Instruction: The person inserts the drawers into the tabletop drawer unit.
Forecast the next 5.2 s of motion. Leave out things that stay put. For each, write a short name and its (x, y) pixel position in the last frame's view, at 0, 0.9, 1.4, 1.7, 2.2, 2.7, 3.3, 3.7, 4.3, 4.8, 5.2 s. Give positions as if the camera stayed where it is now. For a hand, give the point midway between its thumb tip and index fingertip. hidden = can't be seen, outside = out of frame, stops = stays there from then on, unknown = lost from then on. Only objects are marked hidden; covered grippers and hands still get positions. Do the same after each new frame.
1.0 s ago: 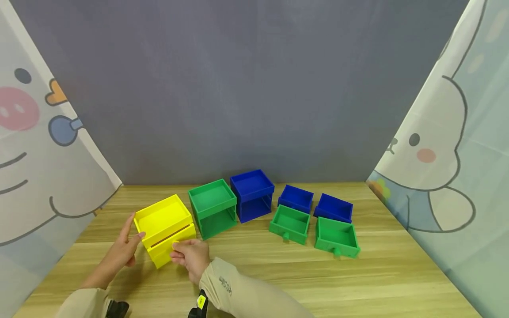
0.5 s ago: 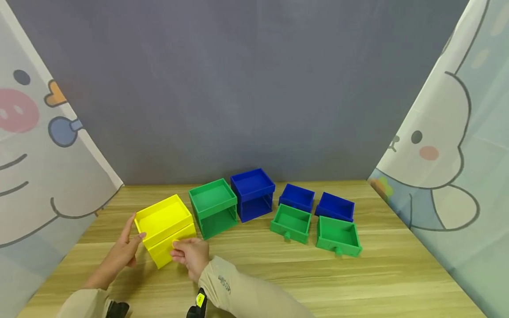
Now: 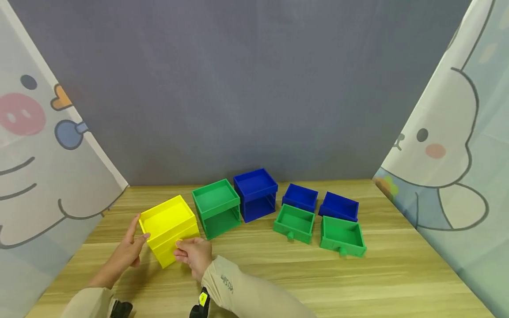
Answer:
green plastic drawer: (294, 223) (294, 223) (294, 223) (294, 223) (294, 223) (293, 222) (293, 221) (292, 224) (282, 226) (260, 229) (248, 230)
left hand: (137, 227) (132, 218) (179, 201) (190, 196) (195, 202) stops
right hand: (172, 247) (225, 239) (277, 238) (290, 243) (290, 243) (288, 242) (288, 239) (287, 243) (277, 248) (257, 254) (244, 256)

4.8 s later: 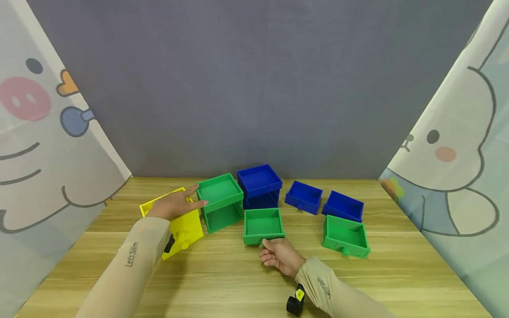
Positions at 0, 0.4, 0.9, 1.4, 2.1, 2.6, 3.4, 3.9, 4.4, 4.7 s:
green plastic drawer: (263, 225) (251, 225) (236, 229) (231, 229) (229, 228) (230, 228) (229, 226) stops
right hand: (259, 249) (246, 251) (231, 255) (230, 254) (226, 251) (228, 250) (229, 248) (232, 247) (230, 244) (228, 241)

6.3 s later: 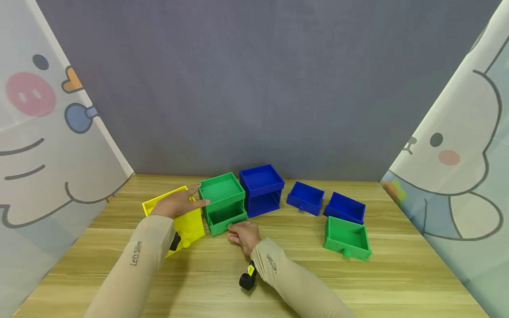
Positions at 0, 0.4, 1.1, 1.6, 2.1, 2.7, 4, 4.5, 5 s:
right hand: (225, 232) (225, 229) (225, 226) (229, 232) (259, 244) (303, 264) (358, 270) (352, 262) (344, 259)

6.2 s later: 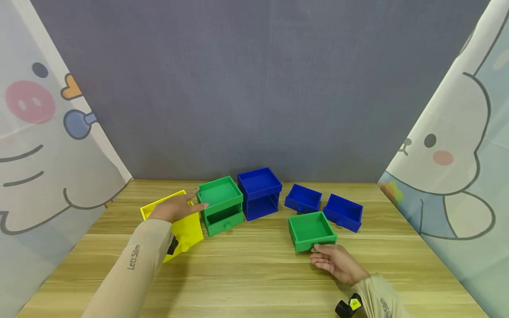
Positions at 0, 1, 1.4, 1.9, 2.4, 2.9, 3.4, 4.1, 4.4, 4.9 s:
green plastic drawer: (312, 231) (279, 231) (259, 228) (246, 227) (236, 228) (235, 226) (230, 226) stops
right hand: (315, 254) (281, 256) (261, 253) (248, 253) (239, 253) (235, 252) (231, 252) (230, 248) stops

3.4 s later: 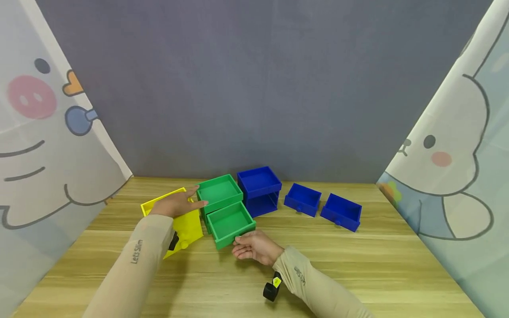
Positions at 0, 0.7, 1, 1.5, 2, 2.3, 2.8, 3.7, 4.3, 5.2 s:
right hand: (230, 249) (230, 245) (227, 245) (228, 242) (227, 239) (225, 238) (225, 236) (229, 231) (227, 228) (225, 224)

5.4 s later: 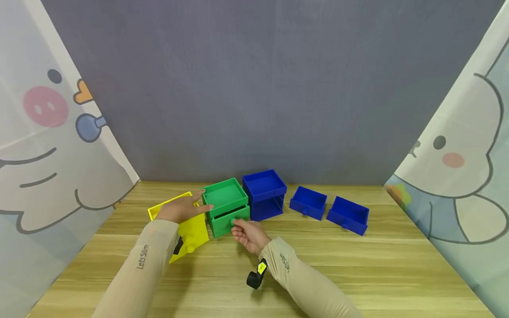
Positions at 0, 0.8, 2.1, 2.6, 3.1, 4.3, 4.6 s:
left hand: (206, 202) (205, 202) (215, 186) (245, 182) (250, 188) stops
right hand: (230, 228) (229, 225) (253, 223) (297, 222) (316, 227) (301, 215) (300, 214)

